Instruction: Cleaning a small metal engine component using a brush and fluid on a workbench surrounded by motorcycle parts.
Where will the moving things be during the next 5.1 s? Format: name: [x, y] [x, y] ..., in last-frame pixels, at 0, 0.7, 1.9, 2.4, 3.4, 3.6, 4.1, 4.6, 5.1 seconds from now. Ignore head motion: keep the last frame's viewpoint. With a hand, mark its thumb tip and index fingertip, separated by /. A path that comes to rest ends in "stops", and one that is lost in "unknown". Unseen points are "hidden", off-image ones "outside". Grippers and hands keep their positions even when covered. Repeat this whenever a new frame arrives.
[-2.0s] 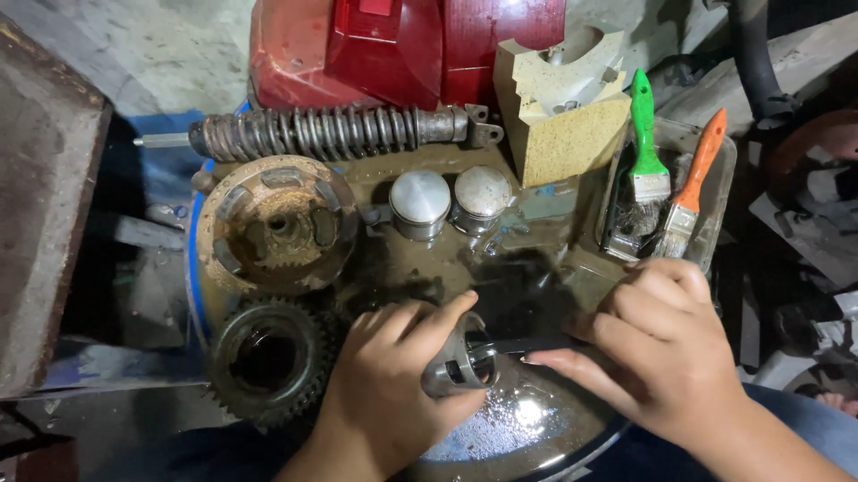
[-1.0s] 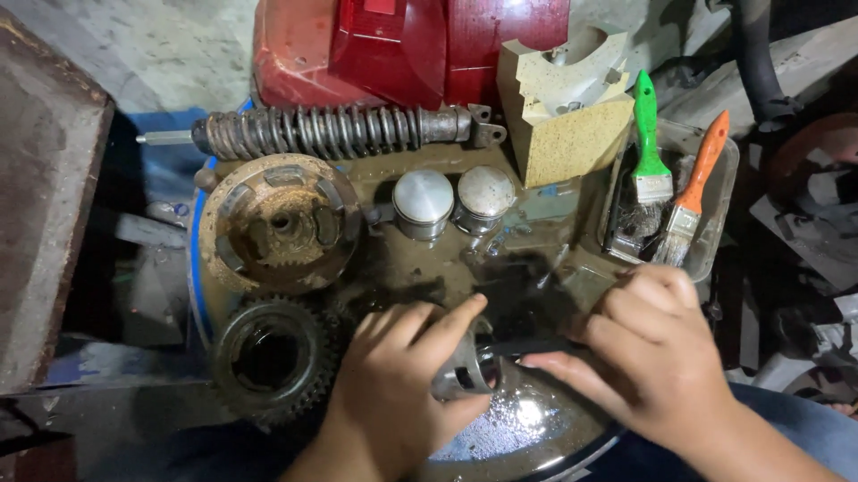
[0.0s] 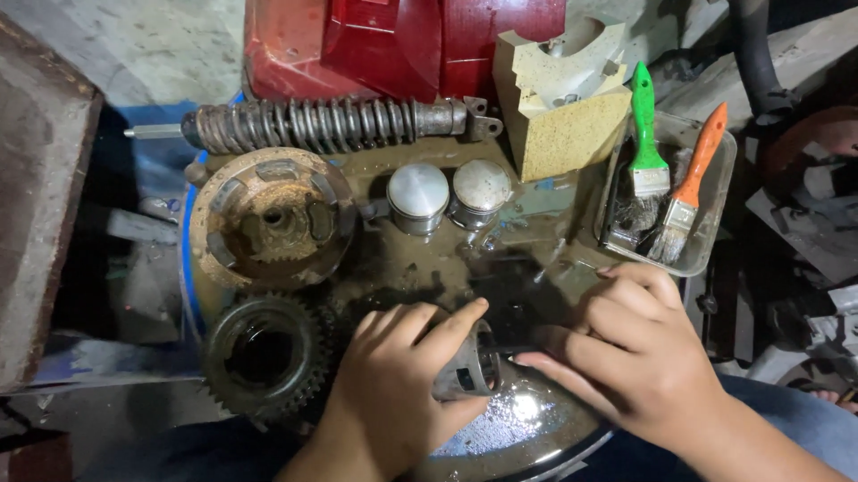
hollow metal piston: [466, 364] [462, 362] [457, 352] [460, 353] [459, 353] [453, 350] stops
thin black scrub brush: [544, 347] [537, 334] [548, 318] [548, 323] stops
left hand: [480, 400]/[481, 301] [475, 401]/[477, 298] [472, 387]/[467, 290] [476, 392]/[469, 291] [470, 389]/[470, 290] stops
right hand: [526, 358]/[547, 345] [546, 345]/[520, 322] [570, 329]/[541, 306] [555, 334]/[539, 312] [559, 344]/[528, 316] [555, 341]/[532, 315] [549, 338]/[536, 306] [551, 339]/[548, 305] [577, 346]/[550, 314]

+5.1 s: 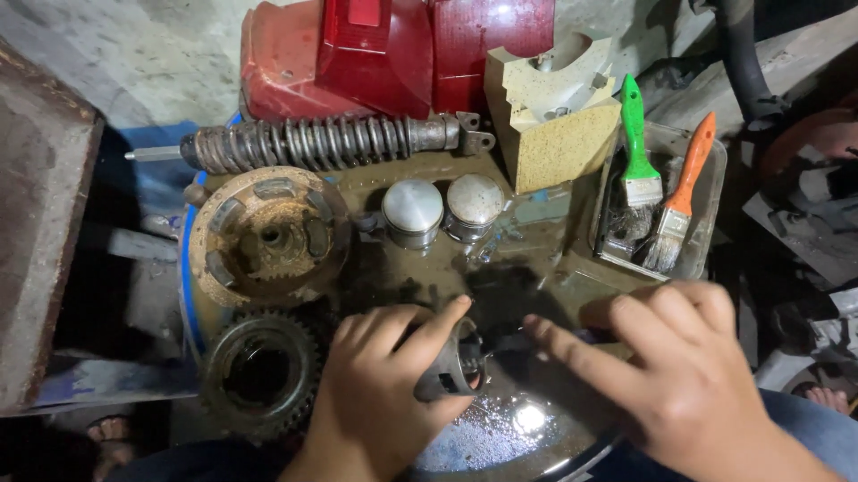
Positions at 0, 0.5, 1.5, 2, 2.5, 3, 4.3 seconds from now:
left hand: [467, 398]/[462, 301] [467, 402]/[461, 303] [463, 398]/[463, 303] [461, 397]/[460, 302] [461, 397]/[458, 300] [459, 394]/[457, 301] [456, 382]/[448, 292]
right hand: [573, 358]/[546, 326] [560, 364]/[540, 329] [572, 349]/[548, 320] [575, 352]/[551, 321] [567, 356]/[542, 319] [546, 355]/[537, 324] [555, 358]/[537, 333]

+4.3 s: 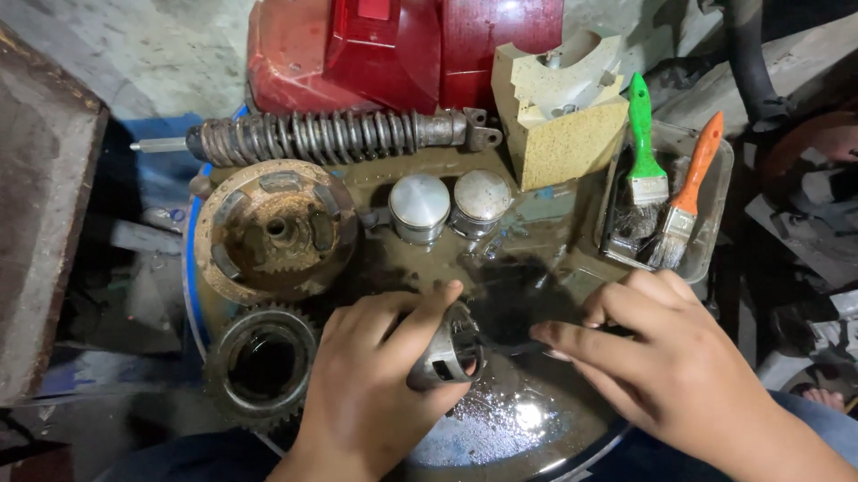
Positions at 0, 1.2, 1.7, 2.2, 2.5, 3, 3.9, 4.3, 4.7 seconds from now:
hollow metal piston: [448, 351] [460, 367] [458, 363] [457, 357] [459, 366] stops
thin black scrub brush: [544, 343] [538, 360] [536, 352] [544, 348] [533, 362] [532, 363] [530, 366] [534, 359] [536, 363]
left hand: [459, 378]/[453, 288] [470, 418]/[476, 307] [463, 412]/[469, 304] [462, 398]/[464, 299] [461, 413]/[478, 313] [463, 416]/[481, 315] [460, 419]/[484, 321] [456, 412]/[479, 322] [453, 416]/[480, 325]
right hand: [559, 355]/[542, 329] [530, 368]/[551, 359] [532, 362]/[556, 353] [545, 359]/[568, 352] [529, 369]/[537, 353] [529, 370]/[543, 357] [520, 372]/[532, 358] [530, 368]/[546, 361] [531, 373]/[543, 364]

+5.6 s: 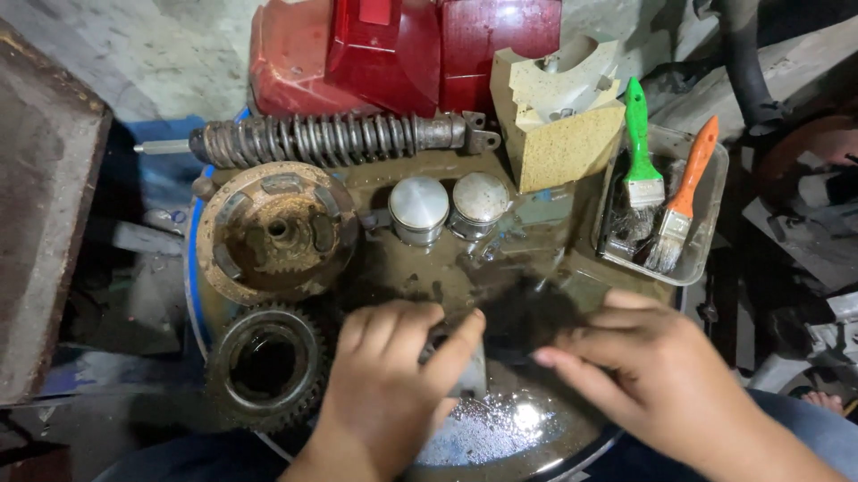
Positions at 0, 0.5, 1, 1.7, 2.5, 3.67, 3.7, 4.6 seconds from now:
hollow metal piston: [456, 363] [446, 350] [458, 351] [476, 376] [488, 410] [427, 429] [426, 426] [463, 389]
thin black scrub brush: [540, 355] [594, 323] [703, 212] [627, 245] stops
orange-handled paintbrush: [684, 198] [684, 198] [684, 198] [684, 198] [716, 195] [723, 238] [717, 238] [677, 267]
left hand: [447, 407]/[474, 319] [438, 363]/[452, 301] [476, 374]/[462, 302] [502, 391]/[496, 325] [494, 426]/[519, 357] [447, 425]/[434, 371] [444, 425]/[433, 370] [480, 378]/[474, 326]
right hand: [541, 370]/[545, 360] [610, 354]/[616, 343] [705, 246]/[705, 241] [723, 184]/[757, 161] [725, 169]/[752, 152] [716, 220]/[712, 241] [710, 224]/[709, 246] [672, 274]/[665, 268]

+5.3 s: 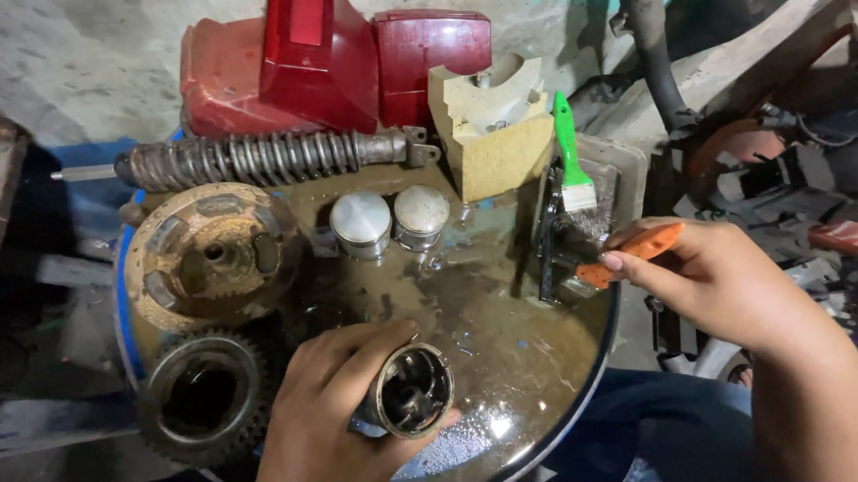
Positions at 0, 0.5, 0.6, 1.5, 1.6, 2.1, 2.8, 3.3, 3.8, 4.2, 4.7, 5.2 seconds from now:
hollow metal piston: [406, 391] [408, 391] [406, 391] [410, 391] [409, 391] [406, 379] [430, 387] [432, 390] stops
orange-handled paintbrush: [619, 261] [586, 291] [586, 296] [579, 307] [577, 309] [605, 262] [615, 351] [618, 366] [621, 374] [624, 382] [618, 388] [611, 394]
left hand: [449, 411]/[409, 332] [451, 417]/[411, 330] [450, 416]/[409, 331] [453, 414]/[413, 335] [448, 413]/[415, 332] [434, 400]/[407, 321] [454, 428]/[430, 331] [453, 425]/[434, 334] [451, 426]/[439, 336] [464, 430]/[441, 336] [468, 426]/[447, 337] [463, 425]/[449, 342]
right hand: [612, 268]/[612, 275] [578, 301]/[565, 303] [580, 306]/[569, 308] [566, 325]/[565, 312] [565, 325]/[564, 311] [633, 232]/[608, 239] [654, 354]/[615, 334] [675, 383]/[625, 360] [678, 387]/[626, 364] [686, 400]/[635, 374] [688, 406]/[635, 376] [628, 418]/[609, 377]

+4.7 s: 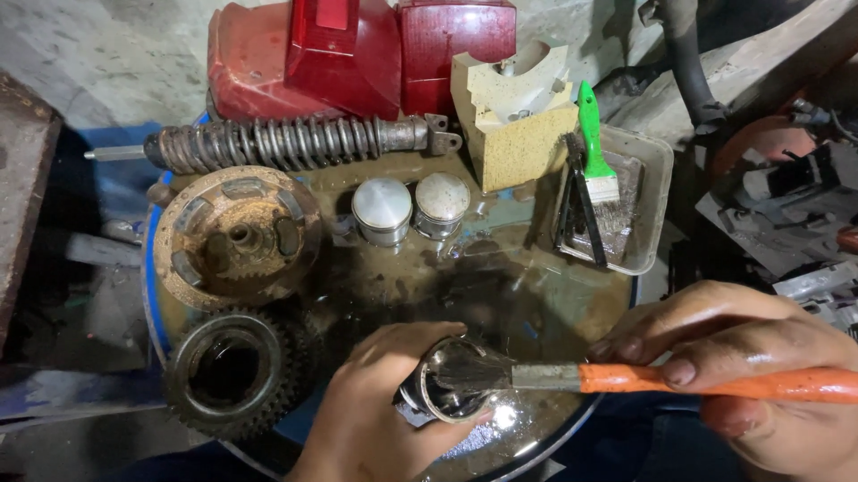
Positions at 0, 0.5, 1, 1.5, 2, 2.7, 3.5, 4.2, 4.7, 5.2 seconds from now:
orange-handled paintbrush: [643, 379] [634, 386] [673, 318] [613, 286] [600, 319] [660, 314] [654, 381] [631, 268] [629, 252] [599, 289]
left hand: [485, 414]/[465, 325] [480, 412]/[468, 330] [457, 400]/[446, 322] [465, 403]/[448, 318] [458, 396]/[449, 322] [472, 401]/[449, 322] [492, 417]/[476, 334] [476, 400]/[450, 322] stops
right hand: [717, 398]/[661, 368] [652, 409]/[633, 368] [726, 324]/[694, 302] [604, 310]/[615, 302] [590, 337]/[585, 333] [731, 313]/[701, 286] [791, 404]/[717, 373] [632, 256]/[627, 264] [618, 264]/[625, 253] [591, 314]/[590, 297]

